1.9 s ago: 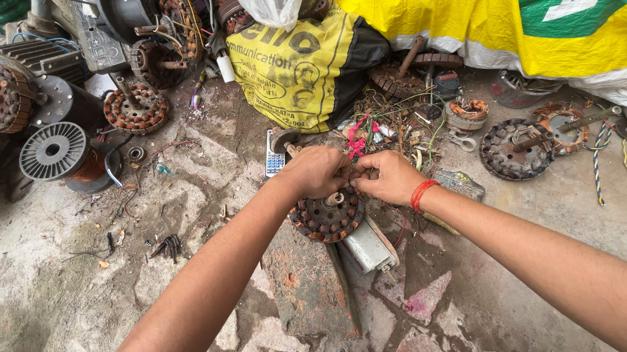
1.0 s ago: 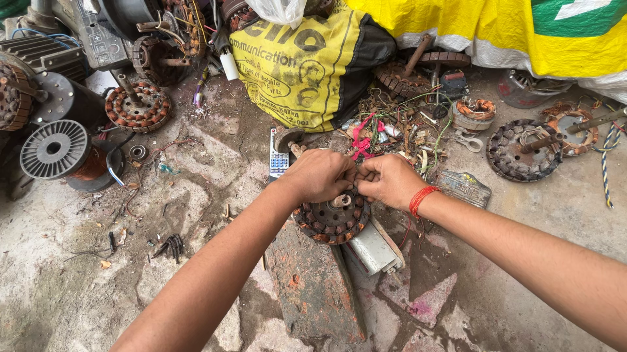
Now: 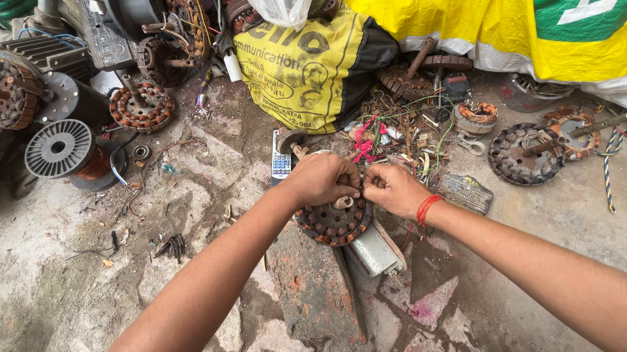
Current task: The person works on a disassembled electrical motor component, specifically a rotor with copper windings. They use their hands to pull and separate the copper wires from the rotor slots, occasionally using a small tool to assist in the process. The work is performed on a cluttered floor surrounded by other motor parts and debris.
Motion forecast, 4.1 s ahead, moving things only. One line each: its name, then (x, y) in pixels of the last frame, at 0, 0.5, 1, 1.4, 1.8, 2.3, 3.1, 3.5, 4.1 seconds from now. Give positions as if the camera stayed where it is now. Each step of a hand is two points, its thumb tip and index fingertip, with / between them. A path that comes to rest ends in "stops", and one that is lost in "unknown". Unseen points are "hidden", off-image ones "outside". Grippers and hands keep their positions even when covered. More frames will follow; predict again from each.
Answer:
right hand: (369, 190)/(372, 190) (366, 192)/(373, 186) (363, 191)/(373, 188) (365, 187)/(364, 183) (364, 189)/(365, 182) (364, 189)/(371, 185) (362, 193)/(364, 185) stops

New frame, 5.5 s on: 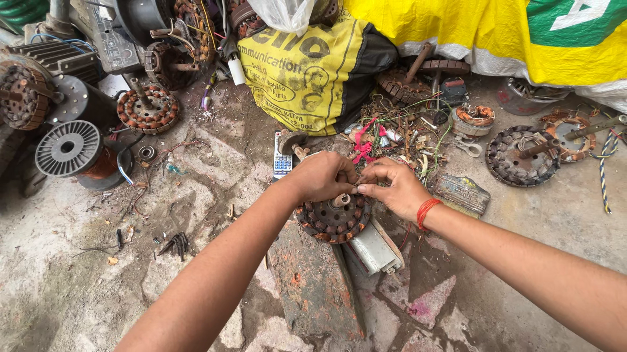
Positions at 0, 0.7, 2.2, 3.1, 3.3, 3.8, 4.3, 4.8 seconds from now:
round motor rotor with copper windings: (332, 210) (333, 202) (312, 200) (222, 210) (211, 208) stops
left hand: (349, 192)/(348, 186) (327, 135)/(318, 137) (310, 182)/(289, 180) (203, 206)/(203, 199) (208, 201)/(204, 188) (211, 204)/(207, 195) (209, 206)/(205, 194) (198, 203)/(200, 194)
right hand: (361, 191)/(362, 184) (344, 154)/(341, 140) (331, 180)/(324, 174) (241, 207)/(243, 206) (225, 204)/(230, 201) (205, 219)/(223, 210) (219, 207)/(222, 200) (223, 209)/(229, 188)

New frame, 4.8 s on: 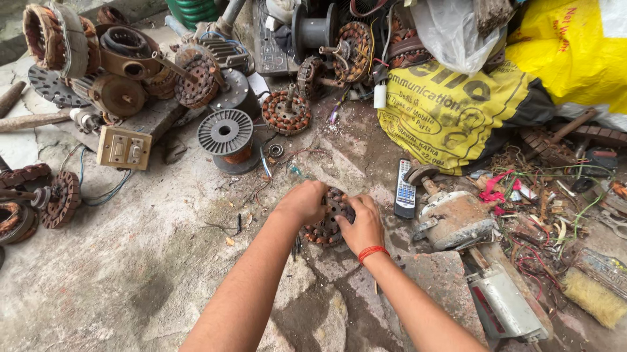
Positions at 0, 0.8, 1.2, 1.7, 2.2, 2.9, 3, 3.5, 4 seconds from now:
right hand: (338, 219)/(347, 201) (332, 222)/(336, 217) (333, 222)/(334, 222) (335, 231)/(338, 222) (324, 235)/(334, 225) (337, 221)/(339, 213) (337, 226)/(340, 215) (333, 223)/(332, 222) (332, 226)/(335, 226)

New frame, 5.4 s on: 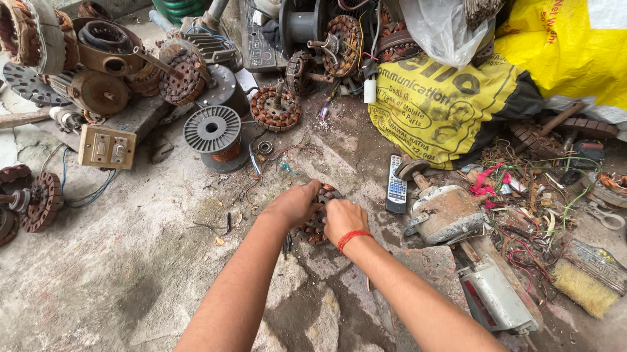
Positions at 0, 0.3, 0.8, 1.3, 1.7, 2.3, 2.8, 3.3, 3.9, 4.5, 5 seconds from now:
left hand: (319, 207)/(313, 193) (319, 207)/(314, 193) (322, 212)/(317, 198) (320, 213)/(316, 201) (321, 212)/(317, 200) (326, 208)/(321, 204) (326, 193)/(314, 196) (322, 187)/(310, 198) (315, 185)/(303, 193) (307, 210)/(308, 197) (303, 204)/(299, 206)
right hand: (329, 222)/(333, 218) (329, 219)/(333, 215) (319, 223)/(323, 230) (323, 226)/(321, 233) (324, 220)/(321, 233) (321, 222)/(321, 232) (316, 222)/(320, 234) (315, 228)/(319, 229) (320, 234)/(327, 230) (414, 162)/(412, 150) (405, 196)/(406, 191)

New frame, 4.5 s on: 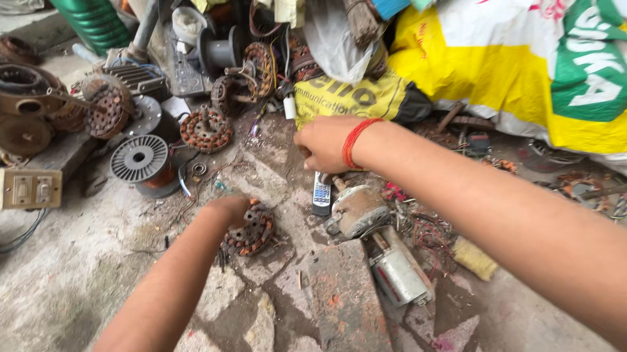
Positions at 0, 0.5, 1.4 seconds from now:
round motor rotor with copper windings: (247, 228) (246, 227) (289, 191)
left hand: (243, 224)/(244, 211) (239, 219)/(236, 221) (282, 179)/(277, 178)
right hand: (311, 168)/(311, 158) (324, 198)/(326, 194) (315, 203)/(321, 195)

